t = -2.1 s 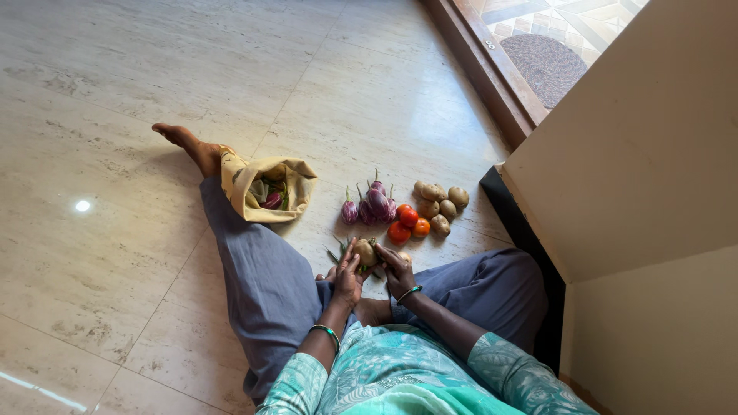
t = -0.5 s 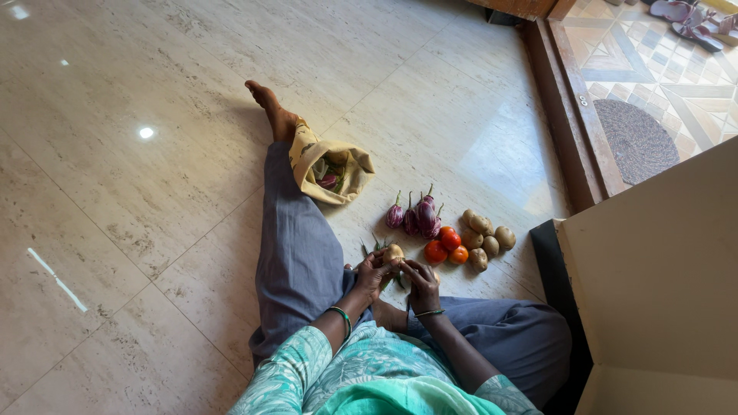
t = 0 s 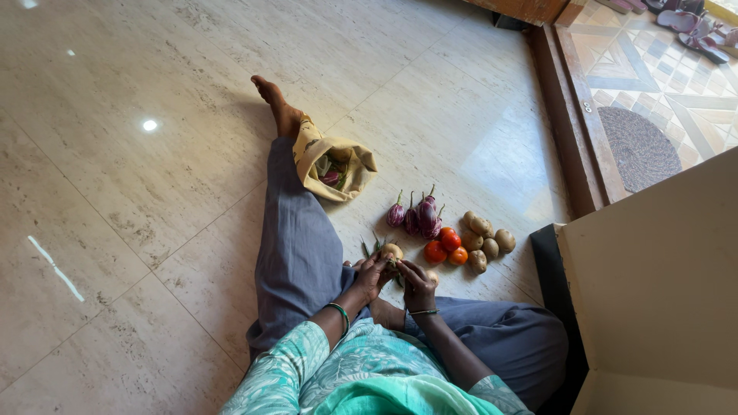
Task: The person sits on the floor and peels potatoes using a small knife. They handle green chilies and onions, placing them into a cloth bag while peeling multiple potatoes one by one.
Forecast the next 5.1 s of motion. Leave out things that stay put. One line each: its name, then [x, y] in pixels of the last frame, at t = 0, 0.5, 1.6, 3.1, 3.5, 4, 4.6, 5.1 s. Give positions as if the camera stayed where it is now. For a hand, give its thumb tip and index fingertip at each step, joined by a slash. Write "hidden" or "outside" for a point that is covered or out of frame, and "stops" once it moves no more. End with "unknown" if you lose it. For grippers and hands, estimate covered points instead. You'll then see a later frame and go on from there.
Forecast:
brown potato: [392, 254] [392, 258] [397, 264] [401, 268] [394, 263] [394, 265] [400, 267] [396, 263]
small knife: [395, 263] [422, 253] [408, 254] stops
left hand: [391, 253]/[394, 247] [393, 259]/[392, 251] [399, 267]/[396, 253] [404, 274]/[402, 259] [401, 270]/[397, 255] [402, 271]/[400, 256] [403, 269]/[400, 255] [396, 263]/[394, 254]
right hand: [407, 275]/[400, 262] [428, 265]/[426, 248] [413, 273]/[412, 255] stops

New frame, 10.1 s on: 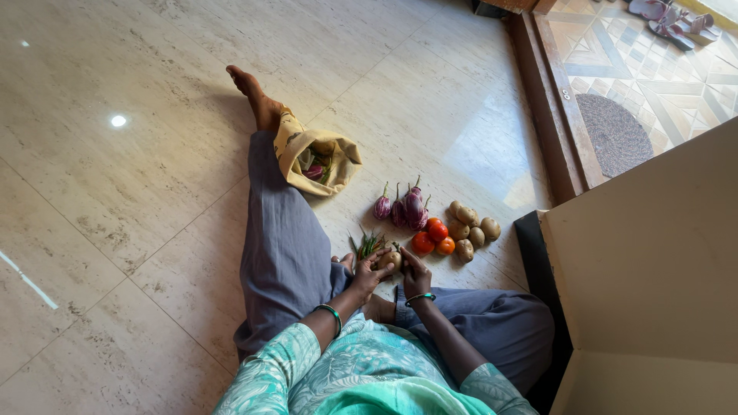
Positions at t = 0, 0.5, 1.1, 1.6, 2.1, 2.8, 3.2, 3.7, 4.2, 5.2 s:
brown potato: [390, 262] [388, 260] [380, 254] [382, 250] [385, 251] [386, 260] [386, 261] [380, 258] [376, 255] [383, 256]
small knife: [398, 248] [394, 250] [390, 250] [392, 252] [394, 250] [396, 248] [394, 249] [392, 251] [389, 261] [395, 251]
left hand: [392, 265]/[390, 250] [385, 257]/[384, 248] [381, 253]/[383, 248] [383, 255]/[383, 248] [381, 255]/[381, 249] [392, 265]/[385, 250] [385, 259]/[386, 250] [389, 261]/[380, 249] [391, 265]/[373, 246] [383, 255]/[380, 242]
right hand: [406, 263]/[401, 247] [404, 261]/[399, 248] [398, 266]/[392, 251] [399, 267]/[393, 250] [404, 267]/[396, 249] [403, 263]/[398, 247] [401, 261]/[398, 247] [399, 264]/[395, 251] [396, 271]/[390, 259] [400, 265]/[397, 250]

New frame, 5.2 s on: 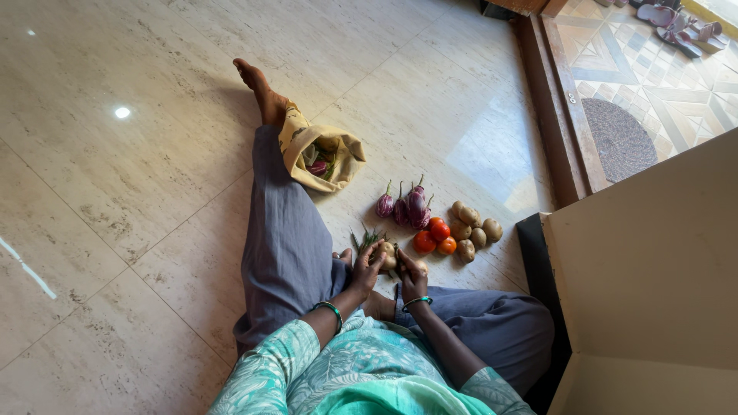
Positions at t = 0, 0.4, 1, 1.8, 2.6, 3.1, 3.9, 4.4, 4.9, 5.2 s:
left hand: [385, 253]/[383, 240] [392, 261]/[381, 244] [395, 267]/[389, 251] [390, 258]/[386, 246] [385, 255]/[374, 242] [387, 255]/[376, 245] [391, 259]/[377, 250] [393, 264]/[380, 248] [388, 257]/[385, 242] [385, 255]/[382, 241]

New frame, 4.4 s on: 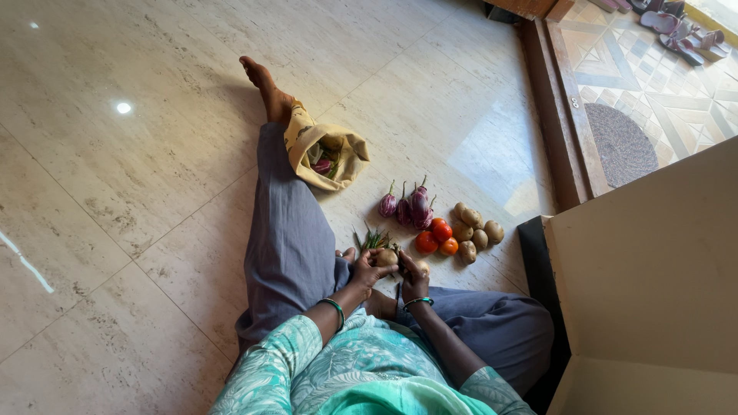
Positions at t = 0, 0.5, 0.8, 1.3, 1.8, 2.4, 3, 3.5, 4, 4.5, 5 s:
left hand: [396, 265]/[383, 249] [391, 258]/[387, 243] [387, 256]/[385, 242] [391, 261]/[383, 248] [383, 253]/[381, 245] [389, 253]/[385, 240] [391, 260]/[388, 248] [388, 255]/[383, 241] [390, 257]/[382, 244] [397, 266]/[391, 248] [398, 264]/[384, 242]

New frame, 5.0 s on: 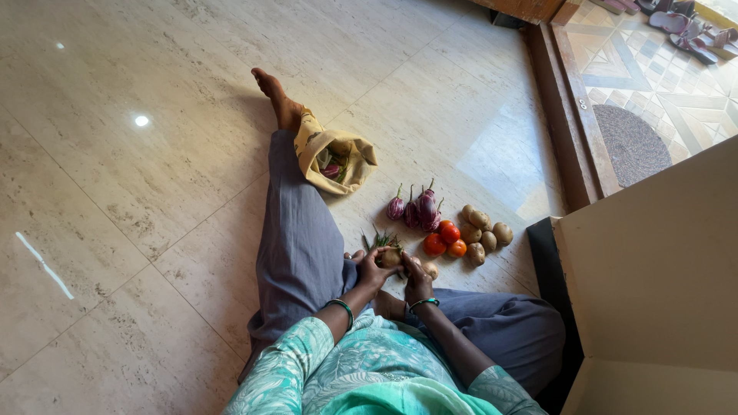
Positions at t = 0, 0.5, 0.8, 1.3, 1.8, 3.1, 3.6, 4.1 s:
brown potato: [389, 257] [390, 254] [397, 260] [385, 251] [397, 259] [503, 251] [498, 254] [498, 254]
small knife: [401, 254] [401, 254] [407, 247] [398, 255] [410, 250] [513, 245] [511, 237] [358, 288]
left hand: [407, 269]/[393, 247] [401, 266]/[390, 245] [404, 268]/[398, 245] [397, 258]/[389, 239] [400, 258]/[401, 247] [388, 250]/[387, 246] [383, 246]/[383, 243] [344, 182]/[340, 177]
right hand: [413, 275]/[404, 252] [412, 276]/[404, 252] [416, 271]/[410, 246] [411, 278]/[401, 253] [414, 269]/[414, 250] [507, 242]/[521, 241] [515, 242]/[515, 233] [364, 292]/[358, 283]

